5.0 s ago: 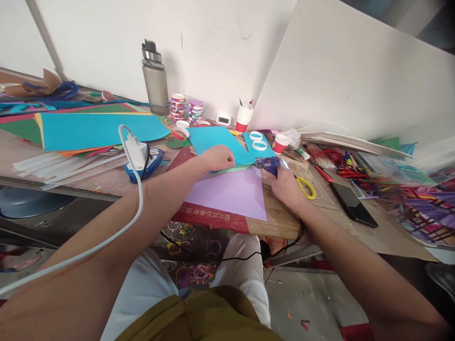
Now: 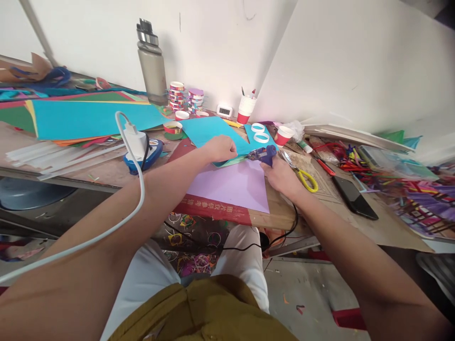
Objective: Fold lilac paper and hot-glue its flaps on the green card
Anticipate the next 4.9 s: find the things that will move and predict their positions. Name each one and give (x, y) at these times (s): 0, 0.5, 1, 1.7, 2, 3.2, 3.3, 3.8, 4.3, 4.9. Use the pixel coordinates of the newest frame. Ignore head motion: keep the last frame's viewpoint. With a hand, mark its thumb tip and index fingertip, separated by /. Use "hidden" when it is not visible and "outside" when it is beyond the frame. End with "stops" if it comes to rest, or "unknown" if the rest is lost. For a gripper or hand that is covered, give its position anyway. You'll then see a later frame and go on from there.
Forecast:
blue hot glue gun: (266, 153) (264, 154) (269, 152) (261, 155) (266, 154) (310, 148) (324, 151) (323, 160) (322, 169) (322, 169)
right hand: (261, 164)/(263, 162) (263, 164)/(265, 162) (265, 162)/(268, 160) (259, 165)/(262, 164) (264, 164)/(266, 163) (299, 154)/(302, 155) (310, 153)/(313, 155) (294, 156)/(290, 156) (267, 169)/(254, 164) (262, 172)/(247, 161)

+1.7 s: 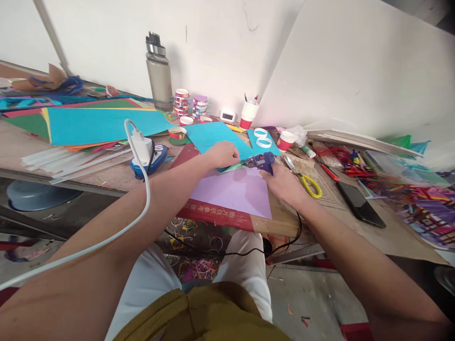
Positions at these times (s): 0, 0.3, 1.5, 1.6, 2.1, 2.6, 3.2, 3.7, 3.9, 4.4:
blue hot glue gun: (264, 161) (269, 160) (313, 154) (327, 157) (326, 166) (326, 175) stops
left hand: (236, 161)/(235, 164) (236, 161)/(235, 164) (237, 165)/(243, 162) (236, 166)/(243, 163) (242, 169)/(245, 168) (241, 169)/(251, 170) (242, 170)/(246, 171) (241, 171)/(240, 161) stops
right hand: (262, 171)/(264, 169) (266, 169)/(269, 168) (302, 159)/(305, 161) (313, 158)/(316, 161) (297, 161)/(293, 161) (269, 174)/(257, 169) (265, 177)/(249, 166) (251, 177)/(240, 166) (262, 167)/(256, 155) (267, 137)/(262, 126)

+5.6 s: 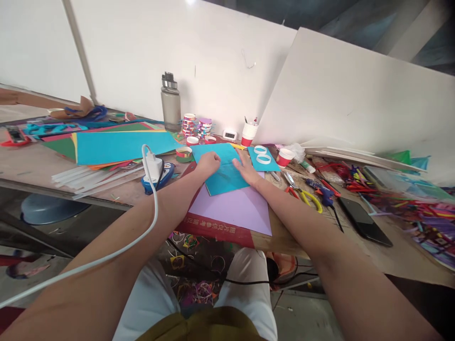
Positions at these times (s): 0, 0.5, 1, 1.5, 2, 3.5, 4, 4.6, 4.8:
blue hot glue gun: (324, 191) (324, 191) (324, 191) (324, 191) (324, 191) hidden (313, 169) (266, 182) (260, 183)
turquoise paper with folded flaps: (222, 168) (225, 167) (226, 168) (226, 166) (229, 161) stops
left hand: (216, 163)/(220, 163) (228, 166)/(227, 167) (228, 166)/(225, 168) (228, 167)/(225, 168) (232, 181)/(223, 181) (228, 186)/(225, 185) stops
right hand: (233, 159)/(236, 149) (235, 180)/(230, 165) (234, 189)/(230, 183) (234, 188)/(232, 189) (241, 184)/(236, 184) unknown

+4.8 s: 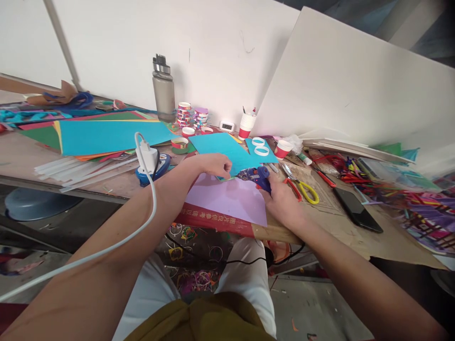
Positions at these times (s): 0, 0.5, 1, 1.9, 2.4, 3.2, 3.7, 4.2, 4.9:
blue hot glue gun: (259, 174) (259, 180) (256, 182) (254, 184) (252, 183) (247, 188) (247, 188) (249, 188) (260, 175)
right hand: (263, 189)/(261, 177) (265, 190)/(261, 183) (265, 190)/(258, 183) (264, 191)/(257, 183) (260, 193)/(253, 185) (256, 198)/(247, 190) (253, 197)/(246, 188) (254, 197)/(248, 190) (260, 184)/(261, 178)

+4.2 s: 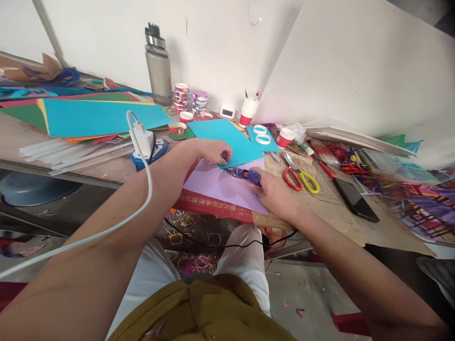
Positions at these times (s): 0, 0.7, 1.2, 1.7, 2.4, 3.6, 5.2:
blue hot glue gun: (250, 175) (261, 163) (260, 162) (260, 163) (260, 164) (263, 134) hidden
left hand: (224, 165)/(226, 164) (229, 166)/(225, 164) (228, 168)/(225, 164) (228, 167)/(226, 164) (228, 167)/(225, 164) (261, 158)/(251, 165) unknown
right hand: (254, 185)/(248, 178) (260, 172)/(261, 167) (258, 172)/(261, 168) unknown

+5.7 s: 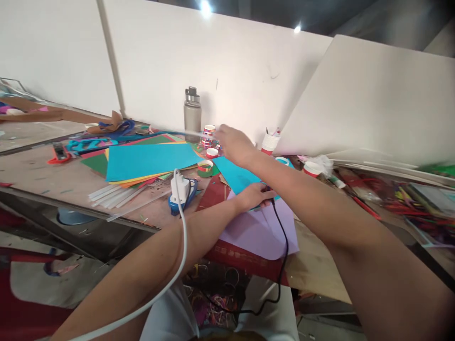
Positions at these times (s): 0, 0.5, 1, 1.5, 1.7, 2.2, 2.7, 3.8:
blue hot glue gun: hidden (279, 163) (286, 166) (288, 168) (292, 169) (316, 179) (315, 182) hidden
turquoise paper with folded flaps: (237, 176) (237, 176) (237, 176) (237, 176) (237, 176) (250, 173) stops
long translucent glue stick: (185, 134) (386, 177) (390, 185) (375, 193) (371, 198) (408, 202) (403, 199) (408, 233)
right hand: (223, 142)/(215, 143) (328, 161)/(328, 162) (316, 166)/(317, 167) (298, 169)/(300, 172) (285, 175)/(282, 179) (307, 186)/(304, 185) (306, 187)/(305, 187) (314, 187)/(313, 188)

